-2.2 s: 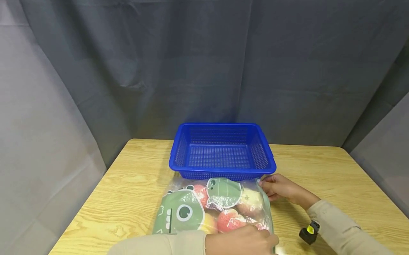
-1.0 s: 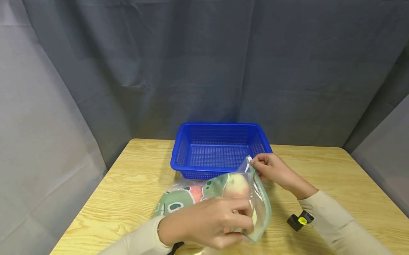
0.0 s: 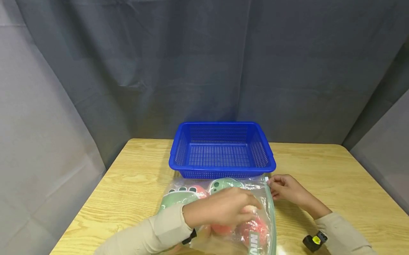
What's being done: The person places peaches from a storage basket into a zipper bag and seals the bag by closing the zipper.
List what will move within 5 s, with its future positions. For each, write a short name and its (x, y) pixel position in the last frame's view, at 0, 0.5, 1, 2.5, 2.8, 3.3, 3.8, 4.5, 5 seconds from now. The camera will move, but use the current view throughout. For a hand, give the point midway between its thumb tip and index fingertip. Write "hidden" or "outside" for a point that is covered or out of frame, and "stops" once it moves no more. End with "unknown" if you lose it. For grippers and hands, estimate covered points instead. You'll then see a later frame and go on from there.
left hand: (263, 212) (259, 177) (261, 176) (261, 173) (260, 172) (260, 171) (258, 170) stops
right hand: (270, 184) (268, 184) (267, 184) (271, 191) (271, 195) (273, 214) (277, 236) outside outside

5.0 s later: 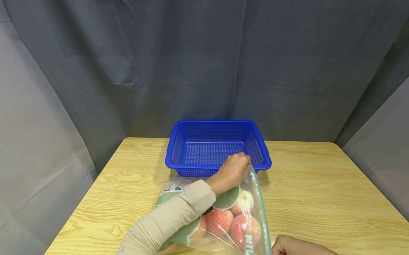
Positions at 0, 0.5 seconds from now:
left hand: (253, 166) (244, 169)
right hand: outside (269, 219)

